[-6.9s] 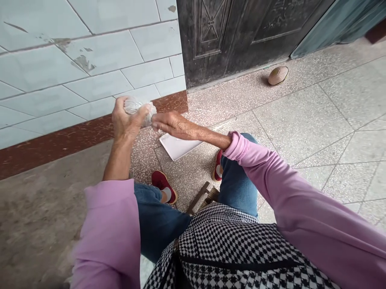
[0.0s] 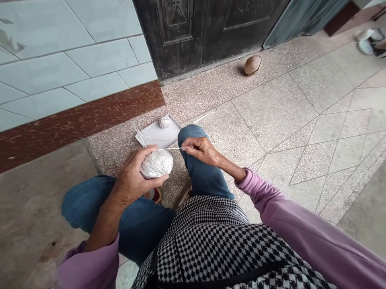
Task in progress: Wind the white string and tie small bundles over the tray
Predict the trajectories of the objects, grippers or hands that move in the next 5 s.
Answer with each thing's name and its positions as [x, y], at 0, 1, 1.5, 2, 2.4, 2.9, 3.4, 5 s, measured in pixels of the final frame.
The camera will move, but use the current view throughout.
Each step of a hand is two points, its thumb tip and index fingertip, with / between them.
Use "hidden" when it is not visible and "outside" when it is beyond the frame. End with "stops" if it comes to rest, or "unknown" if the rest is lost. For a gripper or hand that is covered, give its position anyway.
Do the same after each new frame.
large ball of white string: [157, 164] [112, 109] [128, 114] [140, 117] [122, 102] [103, 97] [137, 115] [84, 93]
left hand: [164, 172]/[157, 149] [104, 102]/[110, 94] unknown
right hand: [175, 152]/[184, 153] [287, 60]/[281, 58] [143, 107]/[129, 95] [125, 72]/[148, 87] [121, 92]/[140, 101] [130, 125]/[137, 131] [105, 88]/[145, 101] unknown

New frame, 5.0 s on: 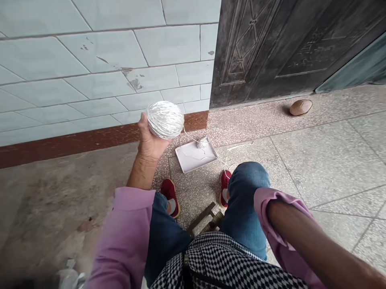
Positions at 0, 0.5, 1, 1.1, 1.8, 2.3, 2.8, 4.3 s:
large ball of white string: [165, 120] [165, 123] [183, 127] [182, 126] [179, 122] [184, 127] [173, 119] [175, 122]
left hand: [142, 109]/[168, 108] [145, 111]/[170, 108] [180, 132]/[181, 113] [180, 131]/[181, 113] [171, 118]/[177, 110] [183, 131]/[181, 116] [180, 120]/[170, 115] [170, 118]/[173, 114]

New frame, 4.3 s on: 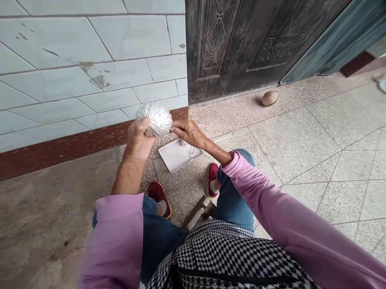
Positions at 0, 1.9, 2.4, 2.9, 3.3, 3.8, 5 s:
large ball of white string: [154, 120] [50, 120] [118, 116] [144, 124] [154, 121] [151, 119] [94, 115]
left hand: [148, 116]/[151, 112] outside/[45, 113] [84, 103]/[118, 108] [110, 109]/[144, 111] [135, 112]/[150, 109] [148, 117]/[146, 105] [69, 102]/[103, 108]
right hand: [167, 128]/[176, 135] [282, 111]/[295, 113] [258, 114]/[254, 112] [147, 117]/[154, 123] [158, 111]/[170, 121] [165, 130]/[167, 137] [186, 164]/[178, 162]

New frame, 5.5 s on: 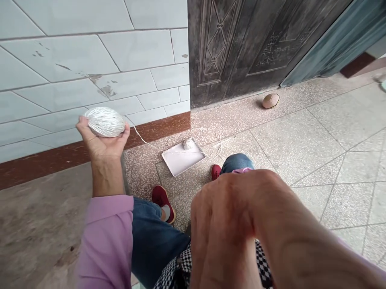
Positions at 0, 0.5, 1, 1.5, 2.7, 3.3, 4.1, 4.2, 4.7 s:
large ball of white string: [105, 122] [128, 117] [140, 118] [167, 136] [160, 127] [162, 130] [164, 129] [160, 125] [153, 126]
left hand: [77, 109]/[103, 115] [108, 108]/[123, 109] [139, 112]/[135, 111] [169, 134]/[166, 128] [160, 125]/[159, 118] [173, 137]/[159, 122] [152, 124]/[163, 119] [146, 117]/[157, 115] [157, 121]/[148, 120]

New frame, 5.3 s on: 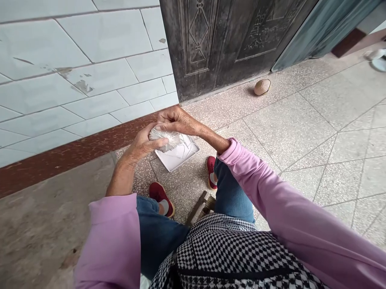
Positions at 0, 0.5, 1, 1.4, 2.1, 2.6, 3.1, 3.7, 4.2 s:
large ball of white string: [165, 136] [156, 127] [137, 118] [31, 141] [38, 144] [42, 146] [124, 112] [75, 132] [107, 119]
left hand: [170, 139]/[165, 128] [150, 123]/[158, 117] [119, 113]/[133, 112] outside/[26, 122] unknown
right hand: [146, 128]/[164, 127] [145, 110]/[158, 112] [157, 121]/[163, 126] [203, 115]/[212, 115] [261, 100]/[271, 106] unknown

